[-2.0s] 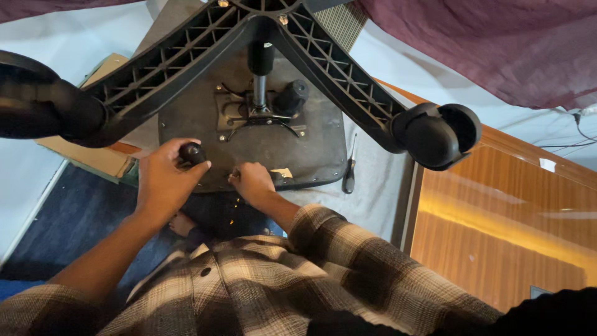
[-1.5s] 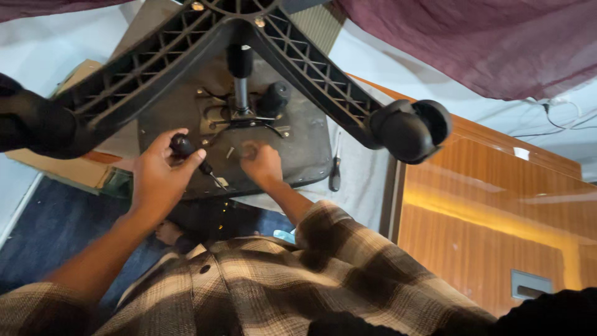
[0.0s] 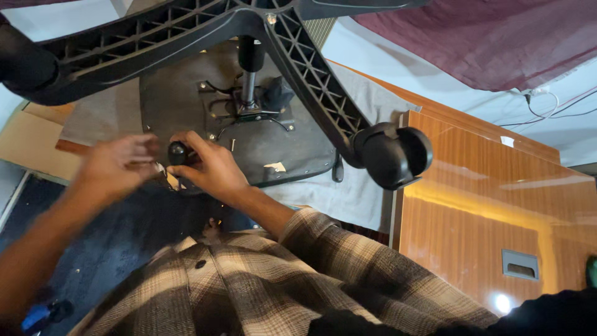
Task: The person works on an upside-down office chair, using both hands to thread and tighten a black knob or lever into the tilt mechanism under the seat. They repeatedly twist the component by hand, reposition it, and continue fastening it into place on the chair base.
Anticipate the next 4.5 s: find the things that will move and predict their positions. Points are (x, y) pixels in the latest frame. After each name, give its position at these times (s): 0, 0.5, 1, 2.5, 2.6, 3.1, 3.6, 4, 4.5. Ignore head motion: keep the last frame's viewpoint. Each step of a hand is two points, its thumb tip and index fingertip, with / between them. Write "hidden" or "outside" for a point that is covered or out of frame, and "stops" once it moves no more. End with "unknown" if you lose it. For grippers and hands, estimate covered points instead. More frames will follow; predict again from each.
black round-handled screwdriver: (178, 155) (170, 155) (159, 158) (168, 163) (170, 160) (174, 162) (168, 166) (173, 162) (149, 173)
left hand: (158, 168)/(157, 137) (169, 172)/(172, 159) (162, 173)/(160, 164) (174, 184)/(170, 166) (175, 190)/(170, 176) (179, 182)/(173, 178) (175, 188)/(178, 183) (178, 180)/(176, 176) (158, 186)/(142, 132)
right hand: (170, 171)/(176, 140) (163, 171)/(168, 140) (153, 169)/(159, 143) (156, 167)/(158, 148) (154, 164)/(157, 145) (158, 169)/(159, 149) (154, 174)/(152, 156) (157, 171)/(160, 151) (150, 183)/(135, 165)

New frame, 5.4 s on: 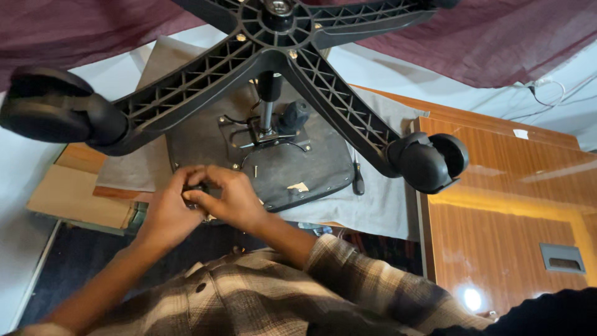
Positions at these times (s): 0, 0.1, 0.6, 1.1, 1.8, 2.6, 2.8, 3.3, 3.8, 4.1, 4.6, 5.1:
black round-handled screwdriver: (194, 193) (192, 195) (185, 199) (185, 203) (190, 199) (191, 200) (191, 201) (195, 208) (195, 203) (192, 203) stops
left hand: (206, 202)/(199, 170) (203, 204)/(200, 163) (203, 208)/(188, 164) (199, 211)/(193, 170) (199, 205)/(191, 176) (194, 207)/(193, 177) (200, 209)/(197, 170) (198, 213)/(196, 180) (195, 205)/(194, 186) (199, 212)/(192, 173) (197, 212)/(190, 193) (200, 207)/(190, 181)
right hand: (187, 195)/(193, 181) (188, 195)/(193, 183) (190, 199)/(189, 186) (187, 208)/(183, 193) (192, 204)/(190, 187) (192, 210)/(194, 193) (192, 208)/(189, 188) (189, 215)/(187, 202) (189, 212)/(190, 195) (190, 211)/(188, 190) (185, 208)/(185, 193) (191, 207)/(187, 186)

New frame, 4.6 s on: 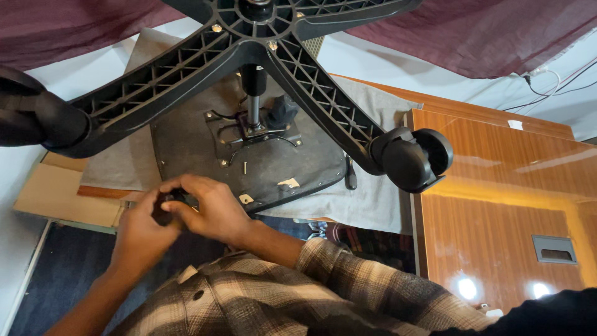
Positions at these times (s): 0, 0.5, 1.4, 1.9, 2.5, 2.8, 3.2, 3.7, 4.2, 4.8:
black round-handled screwdriver: (170, 203) (169, 201) (177, 198) (173, 211) (172, 205) (168, 201) (179, 198) (172, 198) (172, 211) (188, 205)
left hand: (180, 211)/(173, 191) (183, 206)/(172, 179) (187, 208)/(175, 174) (181, 218)/(171, 182) (179, 214)/(163, 175) (178, 207)/(160, 163) (192, 202)/(178, 166) (181, 204)/(176, 174) (176, 215)/(163, 177) (186, 211)/(183, 185)
right hand: (164, 208)/(164, 192) (170, 207)/(166, 185) (174, 203)/(171, 184) (170, 218)/(168, 204) (174, 216)/(171, 197) (174, 205)/(170, 189) (181, 195)/(179, 180) (172, 202)/(170, 185) (175, 216)/(171, 200) (186, 215)/(193, 199)

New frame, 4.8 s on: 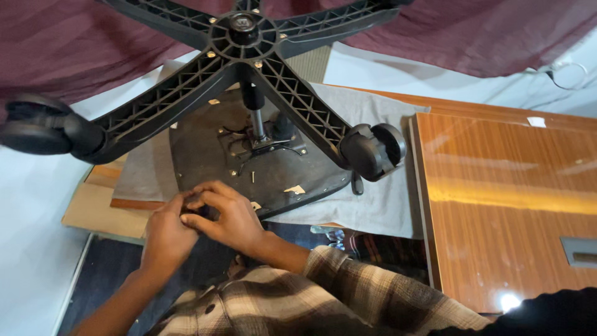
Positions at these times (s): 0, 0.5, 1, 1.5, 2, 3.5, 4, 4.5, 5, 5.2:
left hand: (193, 217)/(191, 193) (185, 212)/(188, 186) (188, 220)/(186, 194) (197, 215)/(198, 195) (194, 210)/(189, 174) (197, 216)/(193, 187) (193, 217)/(185, 188) (194, 220)/(187, 191) (195, 212)/(188, 187) (197, 210)/(193, 187)

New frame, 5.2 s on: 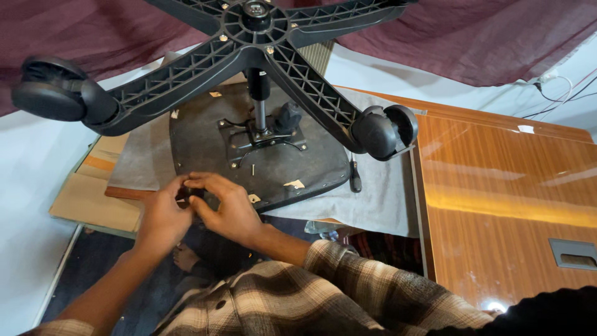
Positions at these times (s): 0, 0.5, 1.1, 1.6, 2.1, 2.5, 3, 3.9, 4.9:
left hand: (196, 198)/(193, 175) (186, 215)/(190, 187) (195, 209)/(196, 171) (195, 203)/(188, 173) (198, 209)/(188, 176) (191, 197)/(188, 164) (198, 207)/(191, 175) (190, 203)/(177, 173) (191, 206)/(190, 175)
right hand: (190, 200)/(191, 184) (180, 217)/(179, 199) (185, 205)/(181, 194) (193, 205)/(192, 192) (190, 204)/(195, 191) (193, 202)/(192, 187) (192, 201)/(195, 185) (186, 205)/(185, 194) (189, 205)/(192, 190)

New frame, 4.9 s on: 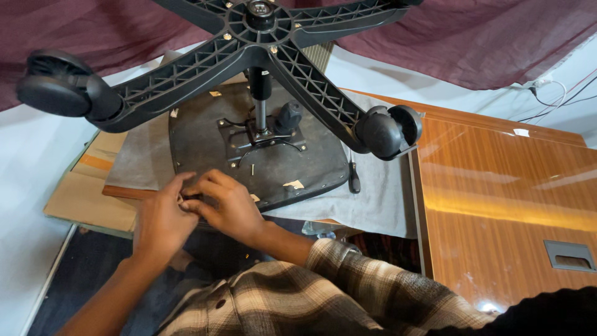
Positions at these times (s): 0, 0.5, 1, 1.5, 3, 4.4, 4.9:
black round-handled screwdriver: (189, 200) (186, 202) (189, 192) (194, 202) (187, 194) (192, 187) (186, 193)
right hand: (189, 205)/(191, 189) (186, 202)/(180, 190) (188, 196)/(186, 182) (186, 209)/(182, 196) (192, 200)/(194, 183) (193, 201)/(194, 183) (186, 204)/(185, 189)

